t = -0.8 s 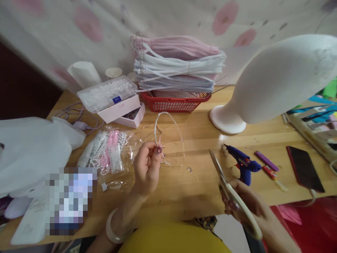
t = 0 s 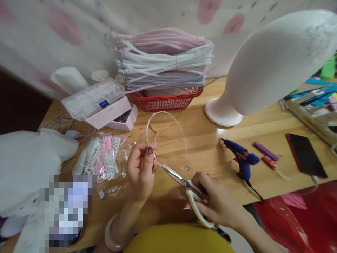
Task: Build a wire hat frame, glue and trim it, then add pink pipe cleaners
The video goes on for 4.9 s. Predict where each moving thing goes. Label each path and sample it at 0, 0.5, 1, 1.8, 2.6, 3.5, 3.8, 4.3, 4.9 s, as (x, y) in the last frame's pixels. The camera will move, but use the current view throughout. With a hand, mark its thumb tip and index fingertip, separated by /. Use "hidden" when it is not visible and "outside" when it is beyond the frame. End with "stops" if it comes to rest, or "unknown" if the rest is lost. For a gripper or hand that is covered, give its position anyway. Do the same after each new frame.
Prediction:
wire hat frame: (166, 139) (168, 140) (171, 145) (173, 146) (171, 143) (174, 151) (173, 154) (168, 156) (172, 178)
white-handled scissors: (191, 188) (191, 187) (195, 191) (192, 191) (207, 162) (204, 160) stops
left hand: (152, 147)/(154, 153) (151, 146)/(153, 152) (154, 150)/(155, 156) (154, 152)/(155, 158) (142, 157)/(141, 162) (151, 162)/(145, 161) (148, 152)/(148, 154) (139, 143)/(141, 144) (136, 161)/(139, 158)
right hand: (185, 199)/(198, 194) (186, 197)/(196, 192) (189, 202)/(202, 198) (190, 196)/(199, 197) (210, 169)/(212, 169) (211, 155)/(204, 147) (204, 152)/(202, 158) (198, 159)/(201, 169) (206, 162)/(209, 177)

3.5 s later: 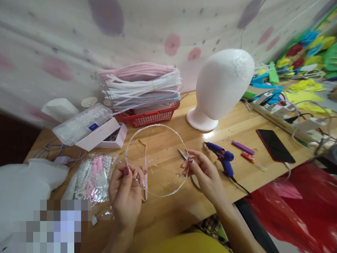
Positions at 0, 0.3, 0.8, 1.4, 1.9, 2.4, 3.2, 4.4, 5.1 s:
wire hat frame: (157, 162) (158, 164) (155, 167) (160, 188) (164, 184) (160, 184) (167, 171) (205, 198) (206, 196)
white-handled scissors: (192, 166) (192, 166) (192, 166) (192, 166) (192, 166) (192, 166) (196, 169) (203, 210) (201, 205)
left hand: (135, 173)/(131, 174) (134, 166)/(135, 168) (126, 160)/(130, 161) (124, 176)/(128, 174) (131, 174)/(136, 172) (127, 191)/(133, 189) (150, 192)/(151, 198) (178, 234)/(189, 242) (189, 239)/(194, 243)
right hand: (190, 160)/(186, 154) (186, 158)/(187, 164) (182, 165)/(187, 175) (187, 167)/(194, 180) (192, 169)/(195, 183) (191, 171)/(193, 183) (199, 179)/(202, 172) (209, 222)/(211, 218) (206, 211)/(211, 213)

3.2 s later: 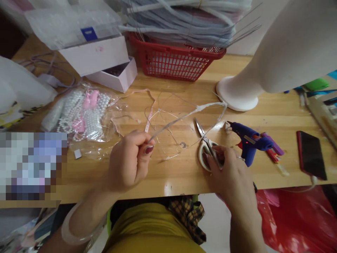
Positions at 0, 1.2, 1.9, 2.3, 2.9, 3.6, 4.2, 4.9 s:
wire hat frame: (182, 126) (217, 175) (219, 174) (220, 173) (222, 172) (221, 172) stops
white-handled scissors: (206, 143) (200, 184) (200, 179) (201, 177) stops
left hand: (151, 143)/(148, 151) (169, 197)/(179, 208) (181, 207)/(186, 212) (182, 206)/(185, 211) (184, 209)/(188, 213) (188, 211)/(188, 214) (184, 211)/(188, 214) (180, 208)/(190, 214)
right hand: (208, 155)/(212, 149) (201, 196)/(206, 194) (205, 186)/(208, 190) (205, 184)/(209, 190) (209, 185)/(212, 189) stops

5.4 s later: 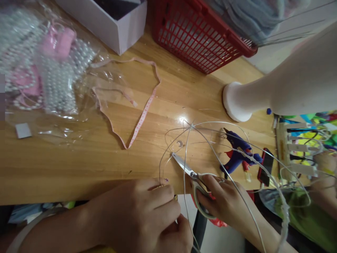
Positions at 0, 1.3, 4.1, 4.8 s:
wire hat frame: (221, 183) (221, 182) (231, 165) (234, 165)
left hand: (174, 221)/(178, 226) (175, 221)/(179, 224) (212, 220)/(212, 231) (217, 198)/(201, 224)
right hand: (199, 185)/(200, 186) (198, 188)/(200, 192) (207, 189)/(205, 187) (202, 187)/(201, 185)

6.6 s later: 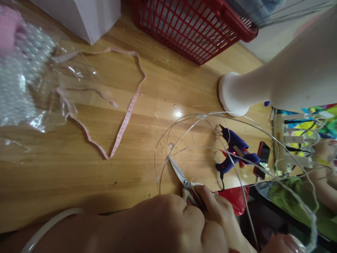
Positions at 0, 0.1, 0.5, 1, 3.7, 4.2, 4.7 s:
wire hat frame: (232, 176) (231, 176) (230, 178) (221, 132) (230, 174) (232, 181) (233, 189)
white-handled scissors: (189, 187) (191, 185) (200, 179) (196, 178) (201, 180) (209, 173) (210, 174)
left hand: (210, 233)/outside (208, 231)/(188, 250) (208, 217)/(191, 248) (163, 182)/(174, 155) (201, 220)/(196, 228) unknown

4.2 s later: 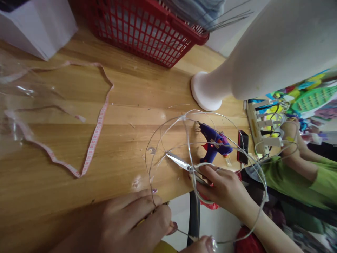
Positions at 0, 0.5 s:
wire hat frame: (205, 175) (206, 182)

